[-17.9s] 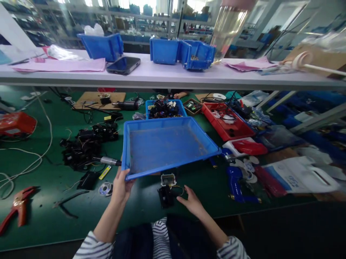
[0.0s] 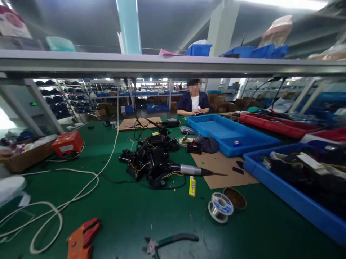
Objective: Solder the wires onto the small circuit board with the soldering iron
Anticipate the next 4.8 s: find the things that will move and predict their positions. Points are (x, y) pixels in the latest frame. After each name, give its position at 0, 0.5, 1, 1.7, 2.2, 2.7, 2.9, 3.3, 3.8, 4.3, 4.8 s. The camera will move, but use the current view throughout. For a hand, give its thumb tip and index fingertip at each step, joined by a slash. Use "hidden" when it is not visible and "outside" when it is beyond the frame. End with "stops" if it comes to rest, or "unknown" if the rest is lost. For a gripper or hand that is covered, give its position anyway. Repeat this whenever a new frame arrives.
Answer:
black plastic housing with wires: hidden hidden outside hidden hidden outside outside (187, 186) (184, 190) stops
black plastic housing with wires: hidden hidden hidden hidden hidden hidden hidden hidden (157, 143) (175, 134) (173, 192)
spool of solder wire: (221, 207) (221, 207) (221, 207) (221, 207) (200, 238) (167, 256) (167, 256) (173, 239) (173, 235) stops

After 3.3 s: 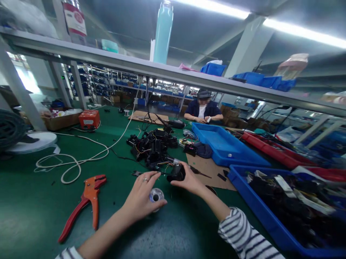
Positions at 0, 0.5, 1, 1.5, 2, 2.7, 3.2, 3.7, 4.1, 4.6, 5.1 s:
black plastic housing with wires: hidden (161, 135) (177, 129) (166, 151) (153, 180) (147, 182) (100, 182) (116, 177) (116, 189) stops
spool of solder wire: (156, 197) (156, 200) (156, 200) (156, 200) (156, 200) (156, 200) (156, 200) (156, 200) (156, 200) (157, 198) (140, 187)
black battery holder wired to small circuit board: (189, 147) (189, 147) (189, 147) (189, 147) (189, 147) (189, 147) (189, 147) (192, 147) (204, 129) (218, 143) (185, 223)
left hand: (163, 199)/(161, 173) (159, 196)/(161, 180) (151, 183)/(157, 173) (161, 173)/(171, 162) (158, 161)/(164, 179) (156, 161)/(169, 165) (133, 171)/(139, 165) (141, 181)/(142, 184) (141, 182)/(142, 184) (161, 210)/(156, 187) (144, 192)/(139, 179)
right hand: (173, 182)/(179, 161) (167, 140)/(168, 138) (188, 130)/(187, 129) (179, 149)/(177, 147) (161, 173)/(157, 171) (160, 175)/(158, 175) (185, 152)/(183, 150) (193, 150)/(193, 149) (205, 131)/(208, 131) (229, 149)/(232, 145) (201, 243)/(199, 240)

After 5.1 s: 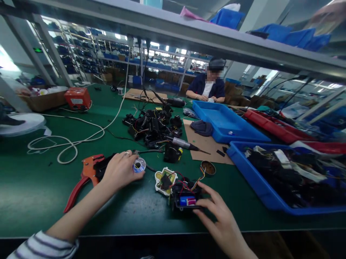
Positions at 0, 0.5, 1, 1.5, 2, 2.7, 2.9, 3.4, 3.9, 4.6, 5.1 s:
black battery holder wired to small circuit board: (184, 195) (182, 205) (183, 204) (183, 207) (191, 208) (195, 189) (195, 190) (190, 191) (191, 194) (187, 191) (185, 190)
left hand: (144, 170)/(137, 159) (134, 177)/(137, 161) (170, 210)/(172, 201) (162, 194)/(162, 188) (152, 196)/(158, 188) (157, 179)/(157, 179) (152, 178)/(154, 178) (156, 184)/(161, 171) (160, 182)/(163, 182) (128, 182)/(136, 177) (119, 174)/(124, 172)
right hand: (199, 209)/(197, 208) (189, 230)/(191, 213) (188, 212)/(192, 182) (198, 197)/(192, 196) (205, 189)/(202, 186) (174, 189)/(168, 176) (155, 182)/(150, 177) (174, 170)/(167, 161) (170, 189)/(164, 181) (149, 159)/(150, 160) (137, 172)/(135, 157)

